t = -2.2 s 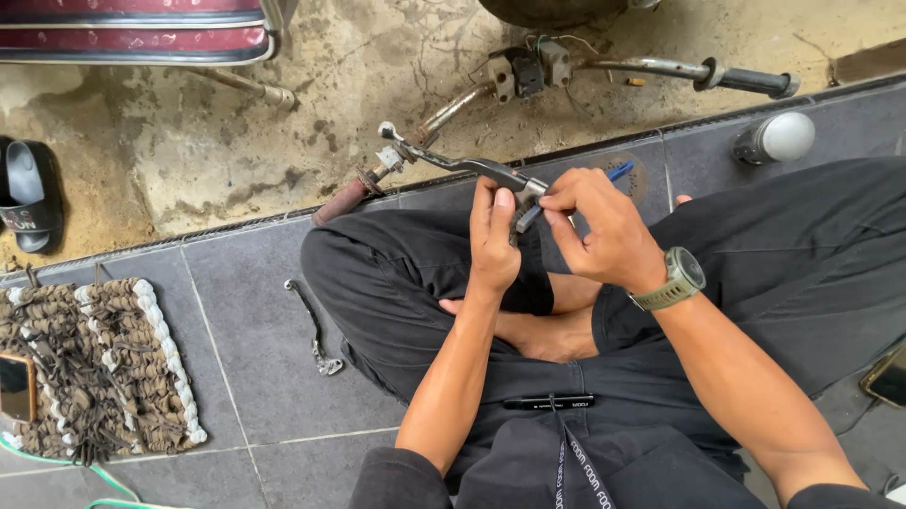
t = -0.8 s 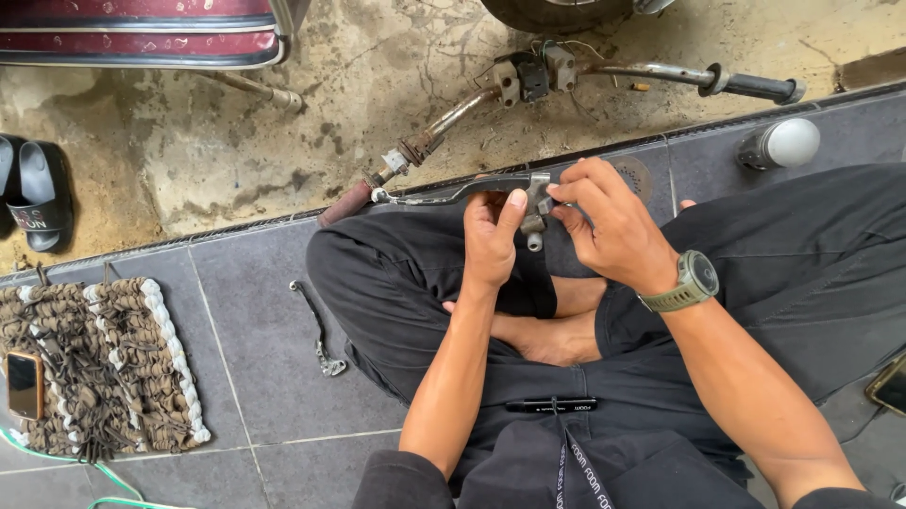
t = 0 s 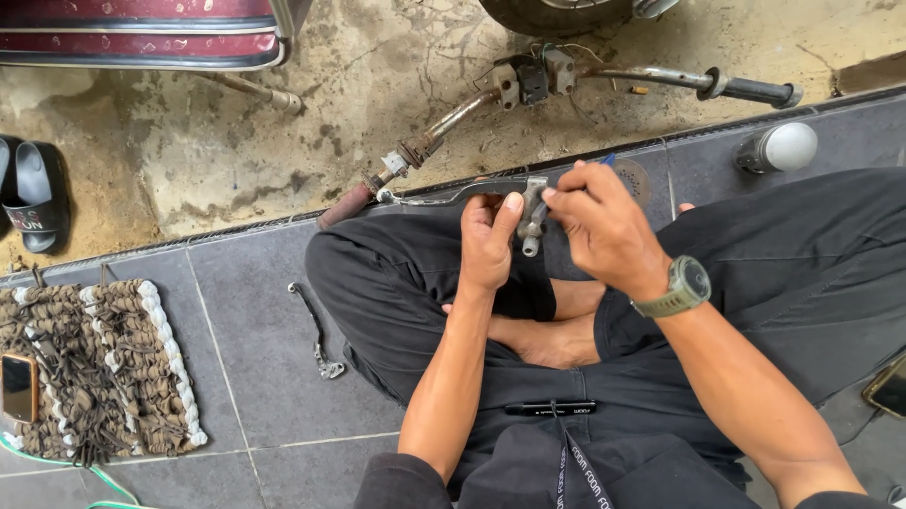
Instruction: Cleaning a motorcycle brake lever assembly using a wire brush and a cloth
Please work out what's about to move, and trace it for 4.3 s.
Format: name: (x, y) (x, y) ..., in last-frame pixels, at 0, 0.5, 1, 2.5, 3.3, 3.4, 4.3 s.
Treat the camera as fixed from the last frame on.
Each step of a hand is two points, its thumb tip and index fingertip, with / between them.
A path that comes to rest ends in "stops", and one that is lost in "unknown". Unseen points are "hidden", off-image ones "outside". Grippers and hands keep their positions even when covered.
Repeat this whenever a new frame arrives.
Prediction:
small blue-handled wire brush: (555, 191) (557, 194) (550, 198) (550, 196) (540, 210) stops
left hand: (520, 198)/(518, 200) (518, 204)/(521, 198) (515, 203)/(514, 192) (497, 202)/(495, 191) (506, 197)/(504, 193) (511, 198)/(510, 196) (503, 197)/(502, 192)

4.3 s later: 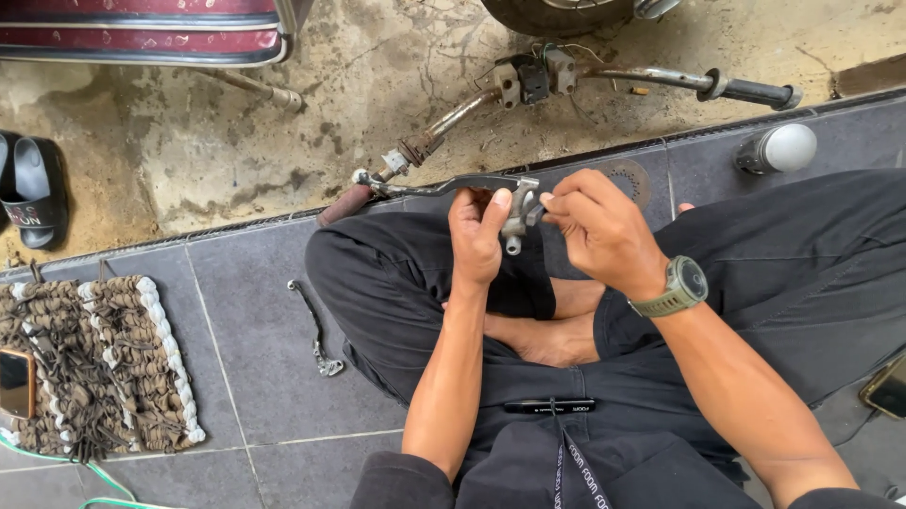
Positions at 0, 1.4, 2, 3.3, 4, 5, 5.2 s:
small blue-handled wire brush: (541, 208) (537, 208) (532, 208) (545, 200) (544, 201) (550, 188) (535, 199)
right hand: (547, 199)/(545, 209) (544, 200)/(542, 207) (541, 201)/(539, 208) (547, 193)/(551, 201) (549, 194)/(554, 201) (559, 182)/(562, 194) (542, 196)/(544, 204)

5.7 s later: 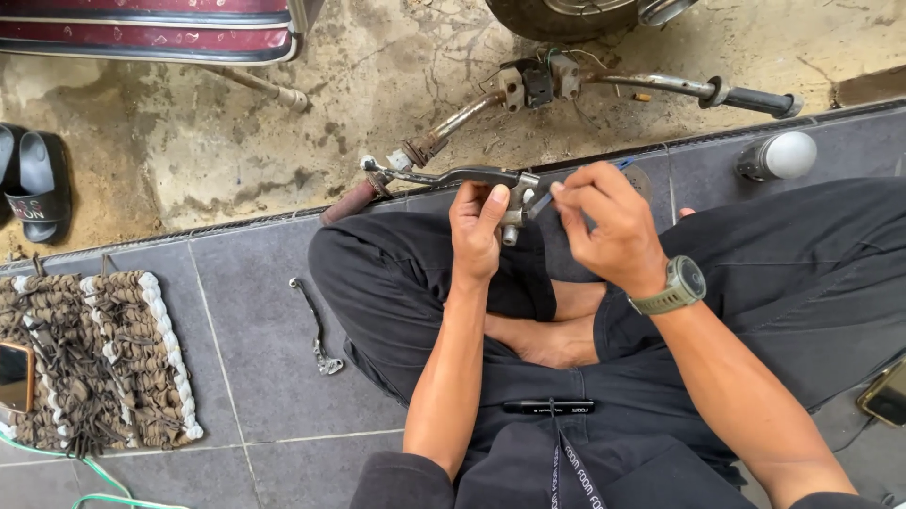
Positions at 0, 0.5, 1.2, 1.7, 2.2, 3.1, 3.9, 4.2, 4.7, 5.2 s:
small blue-handled wire brush: (548, 197) (533, 207) (540, 195) (534, 206) (531, 211) (532, 210) (529, 212) (530, 213) (543, 195) (546, 203)
right hand: (557, 194)/(557, 197) (540, 203)/(541, 210) (550, 194)/(548, 201) (541, 200)/(546, 213) (538, 207)/(541, 218) (539, 210)/(543, 216) (539, 210)/(539, 218) (540, 210)/(540, 222) (549, 192)/(551, 202) (551, 201)/(552, 204)

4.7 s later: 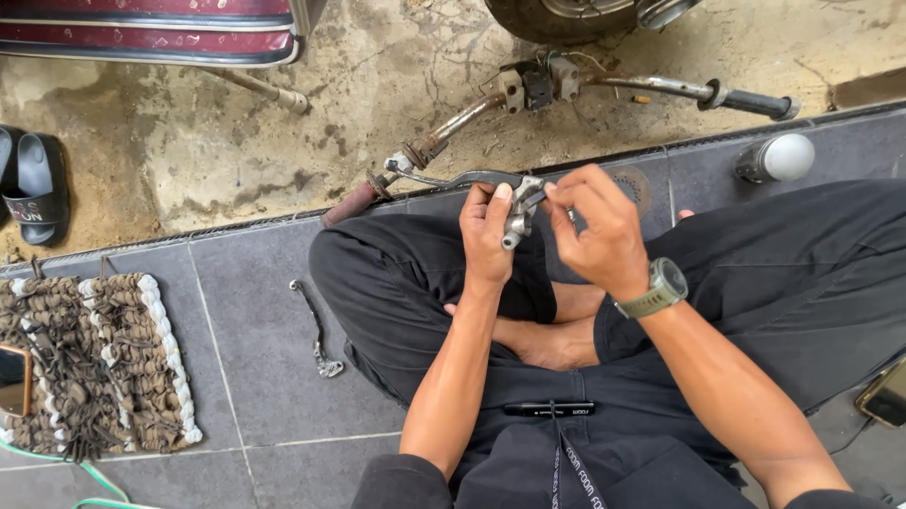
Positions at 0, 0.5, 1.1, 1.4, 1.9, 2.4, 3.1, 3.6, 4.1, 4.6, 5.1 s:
black brake lever with silver mount: (488, 177) (485, 178) (491, 178) (493, 177) (496, 181) (490, 175) (478, 180) (479, 179) (488, 183) (502, 182) (507, 180)
small blue-handled wire brush: (542, 195) (546, 203) (541, 198) (548, 190) (548, 186) (548, 189) (565, 172) (546, 189) (546, 193) (564, 184) (557, 188)
left hand: (503, 187)/(508, 195) (493, 187)/(500, 200) (502, 192)/(507, 201) (508, 186)/(512, 195) (522, 191)/(523, 202) (512, 183)/(511, 181) (492, 178)/(508, 169) (487, 174)/(508, 168) (495, 180)/(516, 173) (520, 183)/(530, 199) (517, 180)/(525, 202)
right hand: (548, 192)/(550, 203) (551, 201)/(552, 204) (550, 198)/(552, 201) (550, 194)/(554, 194) (546, 189)/(556, 186) (546, 197)/(545, 187) (572, 183)/(573, 183) (550, 199)/(551, 188) (550, 197)/(553, 191) (567, 182)/(571, 182) (558, 188)/(567, 192)

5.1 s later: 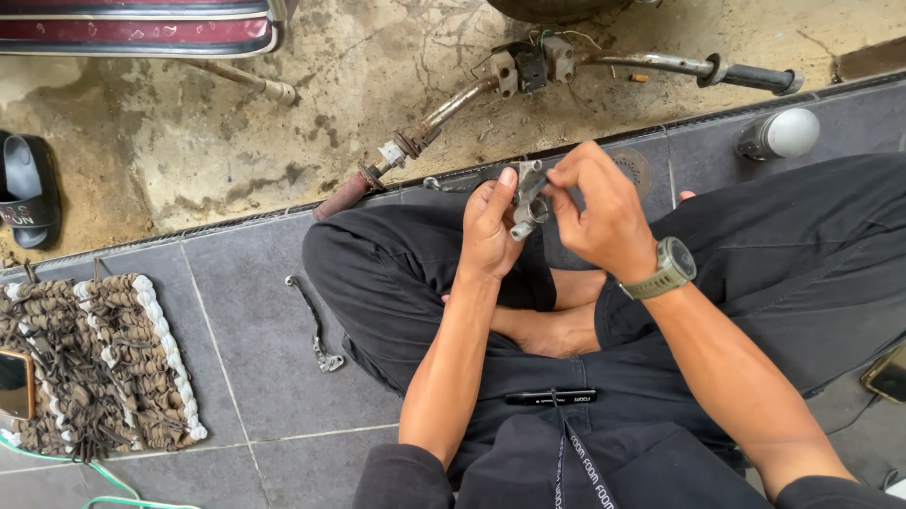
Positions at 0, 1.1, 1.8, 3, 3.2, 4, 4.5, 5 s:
black brake lever with silver mount: (495, 173) (479, 173) (486, 173) (486, 171) (480, 173) (472, 169) stops
small blue-handled wire brush: (545, 180) (550, 174) (545, 170) (545, 168) (557, 159) (543, 188) (545, 177) (535, 191)
left hand: (506, 172)/(515, 194) (493, 165)/(503, 187) (505, 166)/(516, 182) (503, 167)/(518, 186) (486, 163)/(507, 184) (489, 167)/(500, 177) (487, 170)/(495, 175) (501, 169)/(509, 171)
right hand: (547, 179)/(555, 183) (554, 175)/(560, 179) (549, 171)/(555, 174) (549, 169)/(552, 170) (562, 162)/(565, 165) (553, 185)/(554, 191) (555, 174)/(555, 182) (547, 187)/(545, 190)

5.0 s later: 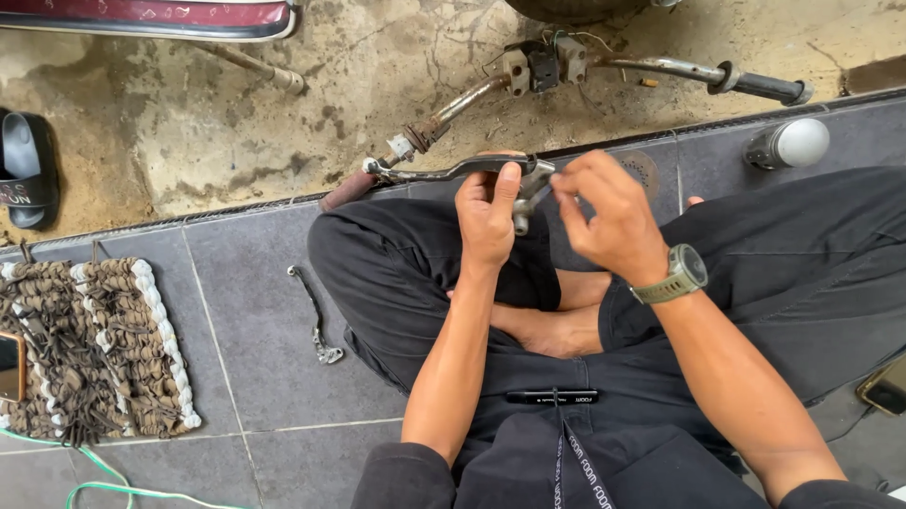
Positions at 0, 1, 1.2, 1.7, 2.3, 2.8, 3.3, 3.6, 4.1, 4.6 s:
black brake lever with silver mount: (483, 163) (473, 168) (480, 171) (470, 173) (471, 177) (476, 172) (474, 174) stops
small blue-handled wire brush: (546, 189) (547, 190) (542, 193) (535, 212) (548, 194) (536, 200) (551, 220) (558, 213) (548, 216) (561, 202)
left hand: (512, 166)/(519, 169) (503, 171)/(511, 163) (512, 172)/(518, 157) (503, 173)/(507, 154) (500, 173)/(499, 159) (507, 170)/(510, 155) (493, 163)/(485, 159) (484, 162)/(486, 158) (478, 162)/(484, 159) (493, 164)/(494, 156)
right hand: (558, 185)/(557, 188) (558, 184)/(556, 193) (556, 185)/(555, 196) (546, 204)/(543, 213) (559, 194)/(559, 197) (548, 198)/(547, 203) (532, 239)/(535, 205) (526, 220)/(546, 205) (520, 222)/(534, 204) (562, 198)/(550, 184)

